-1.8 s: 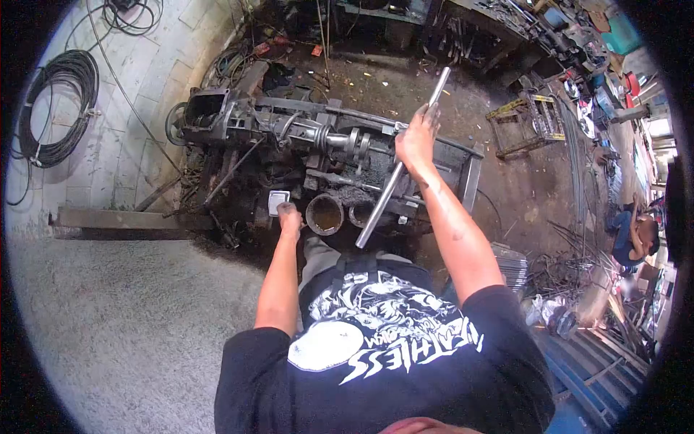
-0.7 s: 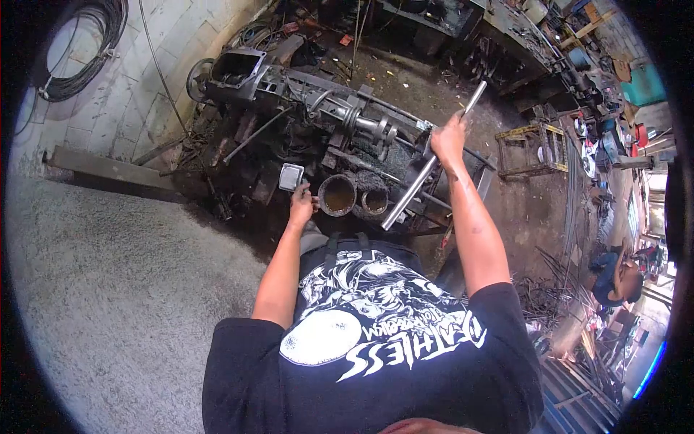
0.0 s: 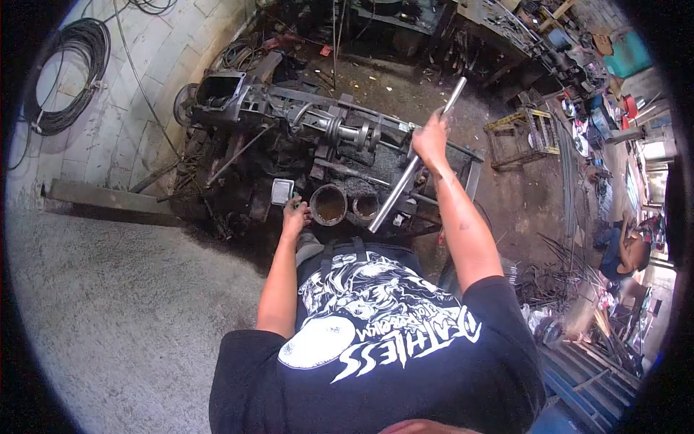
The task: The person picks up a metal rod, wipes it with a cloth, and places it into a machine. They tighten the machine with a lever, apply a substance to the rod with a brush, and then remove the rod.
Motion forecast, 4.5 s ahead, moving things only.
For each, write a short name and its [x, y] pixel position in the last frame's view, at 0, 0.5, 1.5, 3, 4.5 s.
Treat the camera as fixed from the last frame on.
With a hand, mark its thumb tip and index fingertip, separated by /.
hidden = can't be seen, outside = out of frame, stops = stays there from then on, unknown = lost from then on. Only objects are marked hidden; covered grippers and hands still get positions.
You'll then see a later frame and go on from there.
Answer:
right hand: [421, 128]/[443, 107] [421, 130]/[445, 109] [422, 132]/[433, 121] [431, 133]/[433, 123] [433, 135]/[435, 127]

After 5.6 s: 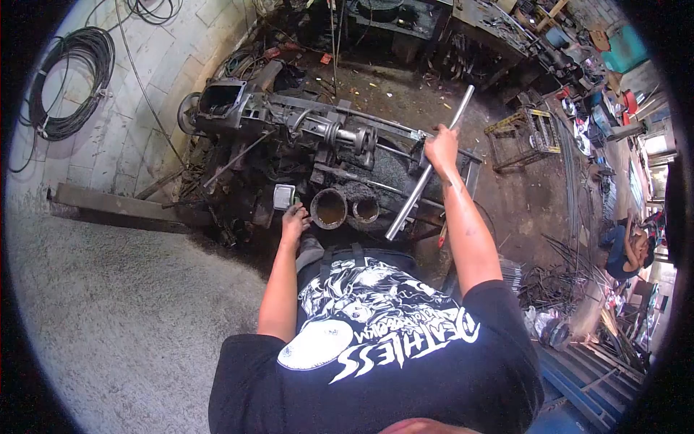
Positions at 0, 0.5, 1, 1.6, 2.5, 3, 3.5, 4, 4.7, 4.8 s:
long steel T-handle lever: [430, 164] [431, 164] [431, 164] [433, 164] [435, 164] [440, 158] [441, 152] [478, 168] [485, 168] [474, 163]
sliding vise carriage: [424, 171] [425, 172] [425, 171] [427, 168] [427, 158] [431, 156] [433, 161] [463, 171] [476, 177] [476, 177]
green switch lever: [296, 202] [298, 203] [297, 202] [297, 202] [302, 201] [315, 205] stops
left hand: [303, 209]/[302, 203] [303, 209]/[302, 204] [304, 210]/[302, 204] [303, 210]/[301, 204] [302, 217]/[305, 220] [319, 234]/[312, 237] [426, 213]/[418, 208] [464, 233]/[456, 220] [508, 247]/[504, 240] [521, 251]/[520, 246]
right hand: [432, 139]/[436, 128] [432, 139]/[436, 130] [435, 140]/[437, 129] [439, 140]/[441, 127] [440, 143]/[440, 128] [459, 165]/[479, 153] [431, 178]/[443, 144] [467, 188]/[473, 157] [496, 134]/[501, 125] [490, 144]/[484, 141]

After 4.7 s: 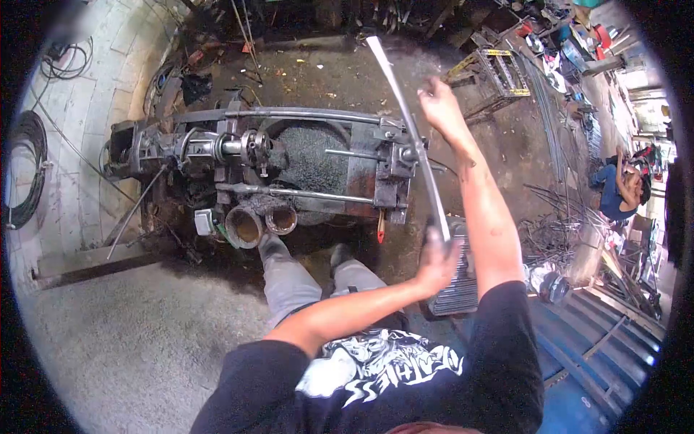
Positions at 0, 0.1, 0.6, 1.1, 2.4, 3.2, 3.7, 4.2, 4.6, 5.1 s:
long steel T-handle lever: [418, 141] [401, 137] [423, 142] [400, 147] [401, 137] [402, 136] [398, 141] [389, 152] [389, 152] [378, 151]
sliding vise carriage: [395, 163] [395, 163] [395, 163] [395, 163] [405, 165] [415, 169] [415, 163] [374, 164] stops
thin metal rod: [369, 156] [369, 156] [369, 156] [415, 198] hidden hidden hidden hidden hidden hidden
thin metal rod: hidden hidden hidden hidden [507, 225] [446, 187] [444, 175] [417, 165] [373, 156] [350, 158]
left hand: [459, 247]/[454, 238] [481, 248]/[480, 239] [416, 255]/[422, 207] [398, 155]/[404, 120] [463, 138]/[446, 125] [382, 193]/[393, 143] [387, 194]/[394, 143] [350, 180]/[351, 161] [336, 165]/[346, 151] [317, 164]/[327, 155]
right hand: [417, 94]/[425, 79] [410, 111]/[404, 106] [419, 232]/[419, 224] [420, 195]/[413, 192] [511, 228]/[508, 226] [431, 183]/[425, 180] [419, 171]/[414, 171] [407, 169]/[399, 165] [425, 172]/[426, 163] [462, 161]/[468, 143]

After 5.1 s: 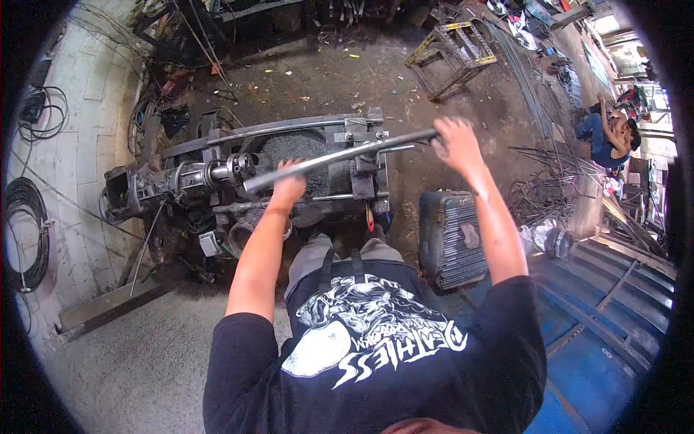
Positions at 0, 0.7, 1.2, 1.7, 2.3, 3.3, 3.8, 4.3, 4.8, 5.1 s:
long steel T-handle lever: [352, 152] [360, 157] [357, 135] [340, 160] [340, 162] [348, 161] [332, 169] [374, 149] stops
thin metal rod: [331, 161] [345, 159] [340, 158] [338, 159] [341, 157] [350, 154] stops
red-handled brush: [370, 217] [370, 217] [370, 217] [370, 217] [370, 217] [370, 217] [370, 217] [370, 217] [381, 220] [383, 228]
left hand: [302, 172]/[309, 162] [307, 173]/[310, 164] [296, 175]/[306, 161] [296, 169]/[306, 160] [305, 168]/[306, 154] [335, 241]/[327, 234] [306, 236]/[295, 227] [351, 220]/[348, 220] [368, 217]/[362, 210] [351, 228]/[348, 221]
right hand: [434, 144]/[436, 126] [423, 175]/[421, 149] [409, 197]/[417, 179] [420, 141]/[422, 110] [346, 264]/[353, 241] [369, 99]/[362, 97] [359, 111]/[356, 108] [384, 218]/[390, 206] [379, 228]/[397, 214] [380, 242]/[381, 238]

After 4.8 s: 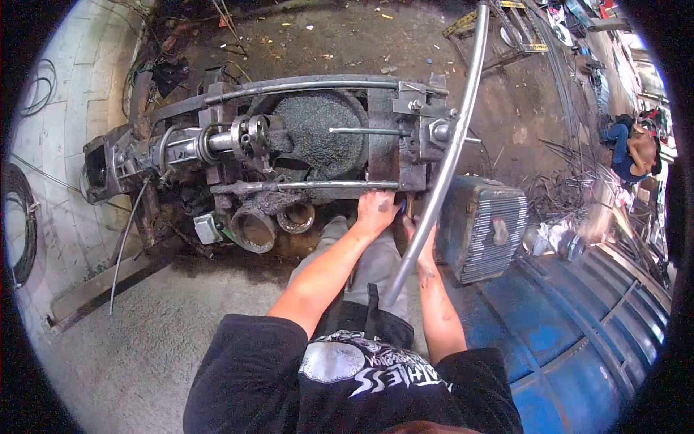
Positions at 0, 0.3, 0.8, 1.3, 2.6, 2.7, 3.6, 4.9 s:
red-handled brush: [410, 208] [412, 219] [382, 227] [397, 224] [395, 185] [396, 185] [391, 178] [414, 203]
small metal pin: hidden [386, 216] [327, 125] hidden hidden hidden hidden hidden
left hand: [398, 207]/[392, 198] [378, 221]/[376, 211] [337, 146]/[336, 139] [310, 199]/[310, 191] [323, 202]/[325, 195] [323, 201]/[325, 193] [369, 195]/[370, 184] [368, 221]/[367, 208]
right hand: [407, 220]/[430, 205] [408, 237]/[409, 232] [378, 249]/[383, 239] [392, 247]/[391, 246] [405, 198]/[404, 194] [414, 197]/[410, 192] [384, 211]/[396, 207] [413, 213]/[421, 209]

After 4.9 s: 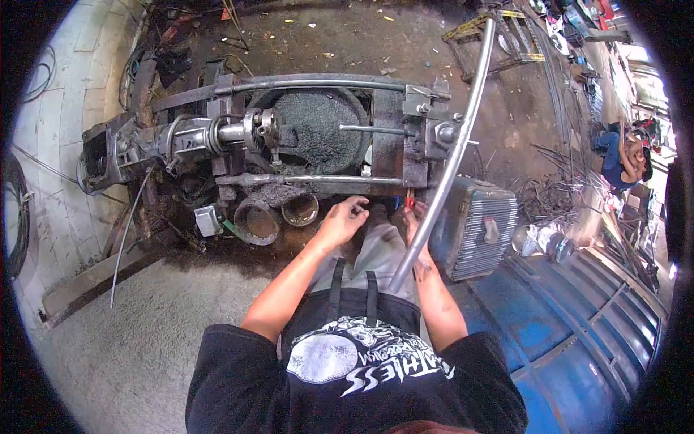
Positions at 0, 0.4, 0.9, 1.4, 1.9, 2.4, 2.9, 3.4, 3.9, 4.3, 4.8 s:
long steel T-handle lever: [460, 149] [460, 149] [460, 149] [460, 149] [460, 149] [460, 149] [460, 149] [453, 132] [450, 136] [443, 137] [467, 123]
left hand: [367, 215]/[366, 203] [371, 201]/[365, 187] [371, 206]/[363, 187] [367, 204]/[364, 186] [363, 200]/[360, 183] [366, 201]/[360, 185] [383, 254]/[383, 239] [438, 234]/[425, 253] [392, 235]/[395, 252] [374, 231]/[377, 247] [411, 212]/[402, 223]
right hand: [408, 208]/[416, 206] [415, 214]/[423, 207] [413, 208]/[421, 200] [411, 208]/[417, 200] [412, 214]/[423, 207] [434, 208]/[440, 201] [501, 95]/[502, 73] [445, 60]/[449, 56] [470, 80]/[462, 63] [463, 78]/[459, 64] [492, 75]/[480, 64]

